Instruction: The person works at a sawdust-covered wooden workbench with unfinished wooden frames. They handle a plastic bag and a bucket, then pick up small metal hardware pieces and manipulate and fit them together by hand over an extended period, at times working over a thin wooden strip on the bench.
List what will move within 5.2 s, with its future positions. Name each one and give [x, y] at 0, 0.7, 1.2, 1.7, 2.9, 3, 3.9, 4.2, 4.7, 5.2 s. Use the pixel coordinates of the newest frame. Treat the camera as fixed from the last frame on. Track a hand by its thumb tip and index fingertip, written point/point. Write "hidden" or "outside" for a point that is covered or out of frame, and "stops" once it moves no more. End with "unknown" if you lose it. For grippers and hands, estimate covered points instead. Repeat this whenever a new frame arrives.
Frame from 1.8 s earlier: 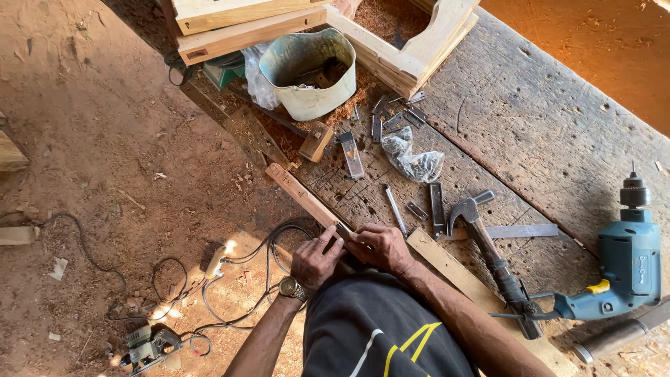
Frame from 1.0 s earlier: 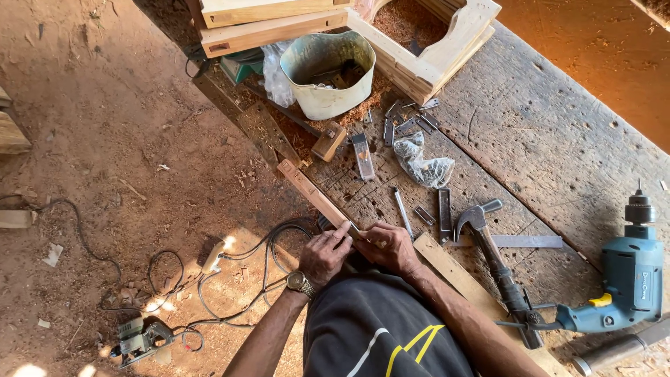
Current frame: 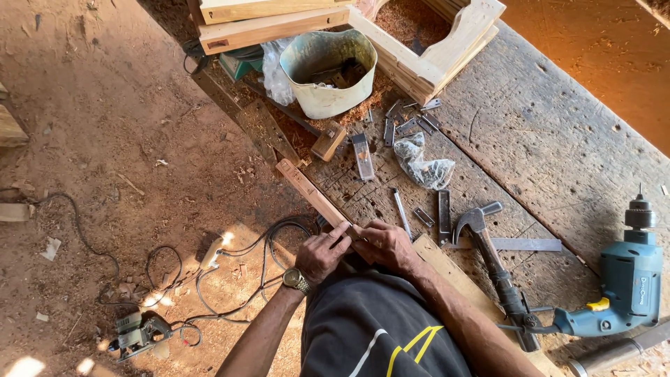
left hand: [345, 241]/[348, 238] [352, 247]/[348, 237] [351, 247]/[347, 238] [352, 248]/[347, 240] [344, 250]/[350, 237] [344, 251]/[351, 237] [348, 255]/[349, 242] stops

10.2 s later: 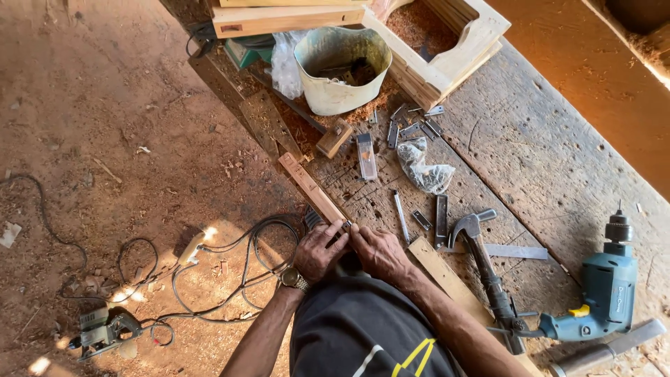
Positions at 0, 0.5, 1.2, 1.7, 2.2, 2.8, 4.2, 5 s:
left hand: [346, 239]/[351, 230] [338, 238]/[347, 229] [332, 230]/[341, 227] [336, 232]/[340, 227] [336, 235]/[342, 230] [340, 236]/[342, 207] [341, 239]/[352, 224] [337, 218]/[342, 222]

